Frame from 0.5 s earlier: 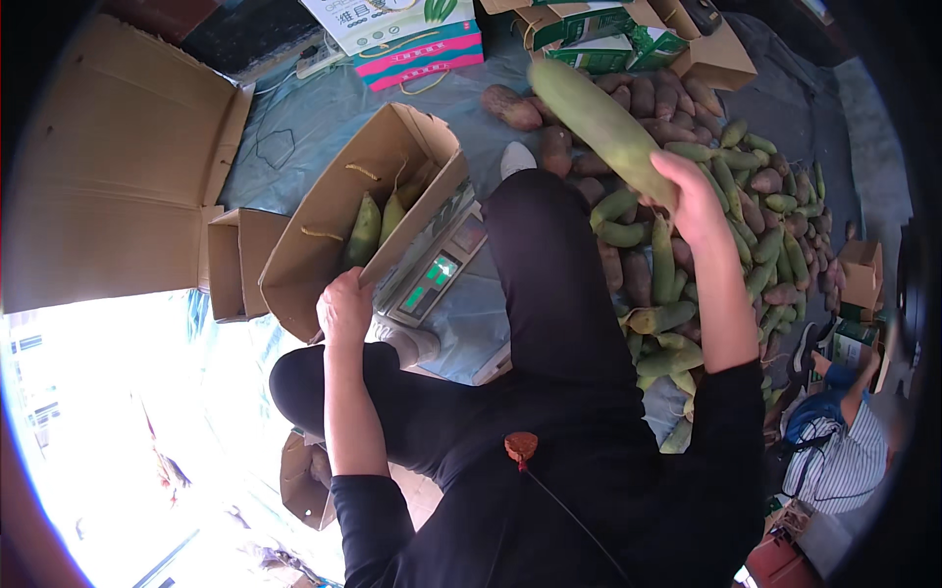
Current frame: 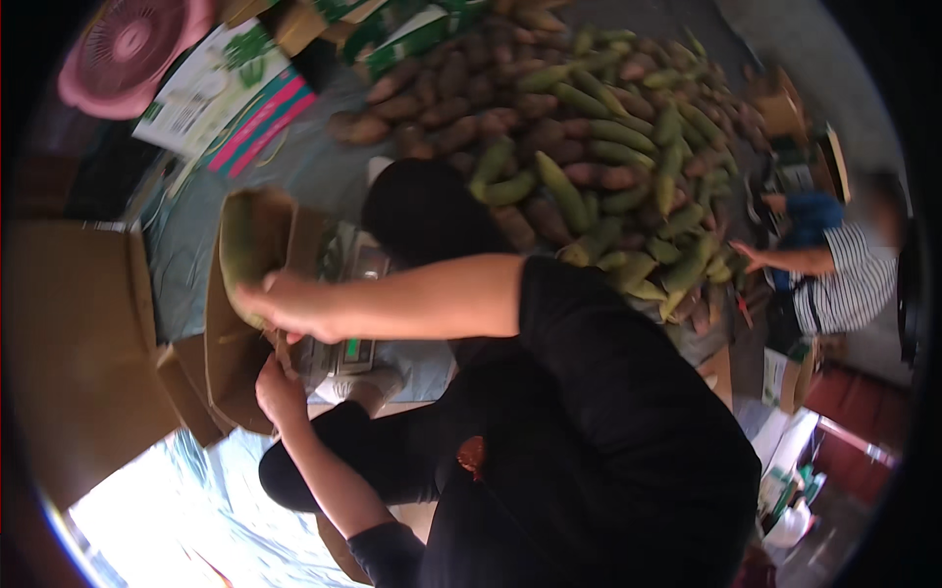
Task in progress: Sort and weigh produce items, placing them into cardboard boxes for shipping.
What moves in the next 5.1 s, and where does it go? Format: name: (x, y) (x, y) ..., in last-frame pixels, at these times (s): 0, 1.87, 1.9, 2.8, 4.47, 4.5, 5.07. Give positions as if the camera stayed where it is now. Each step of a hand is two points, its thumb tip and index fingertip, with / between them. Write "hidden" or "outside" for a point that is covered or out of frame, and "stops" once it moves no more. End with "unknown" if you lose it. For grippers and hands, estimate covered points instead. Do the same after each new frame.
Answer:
long green radish: (240, 253) hidden hidden (280, 228) stops
plump green radish: hidden (617, 283) (616, 281) (368, 116) (267, 291) stops
left hand: (287, 360)/(279, 353) (285, 366)/(277, 356) (284, 368)/(276, 358) (288, 370)/(273, 360) (267, 359)/(236, 348) (268, 358)/(234, 349) (282, 354)/(253, 340)
right hand: (237, 293)/(253, 318) (644, 256)/(643, 258) (643, 255)/(641, 257) (379, 27)/(352, 26) (519, 266)/(517, 267) (519, 267)/(517, 268) (563, 175)/(568, 165)

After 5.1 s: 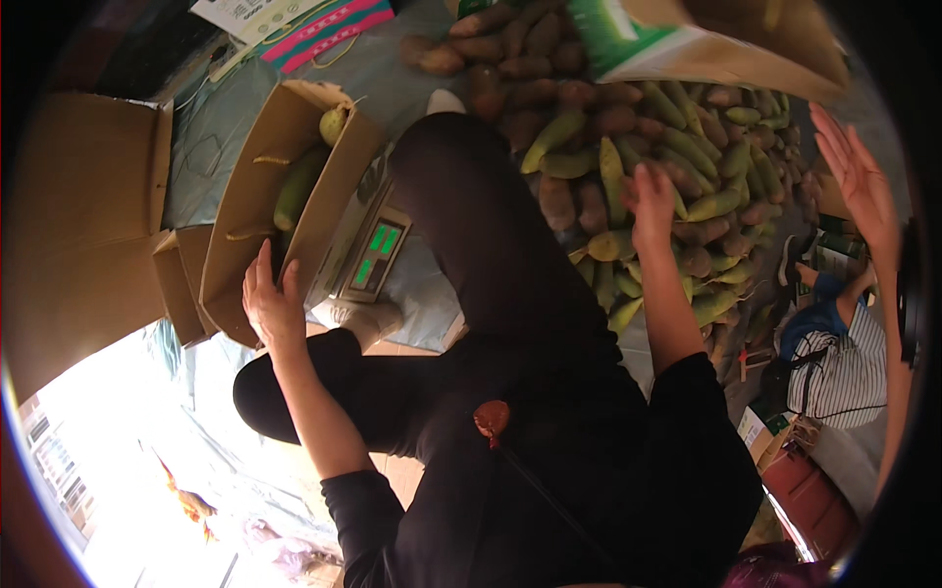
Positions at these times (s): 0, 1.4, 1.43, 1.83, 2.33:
left hand: (293, 263)/(266, 240) (310, 252)/(301, 240) (308, 253)/(300, 242) (300, 263)/(293, 253) (312, 261)/(315, 250)
right hand: (636, 169)/(642, 162) (578, 210)/(579, 207) (578, 211)/(580, 207) (580, 163)/(585, 158) (577, 128)/(585, 111)

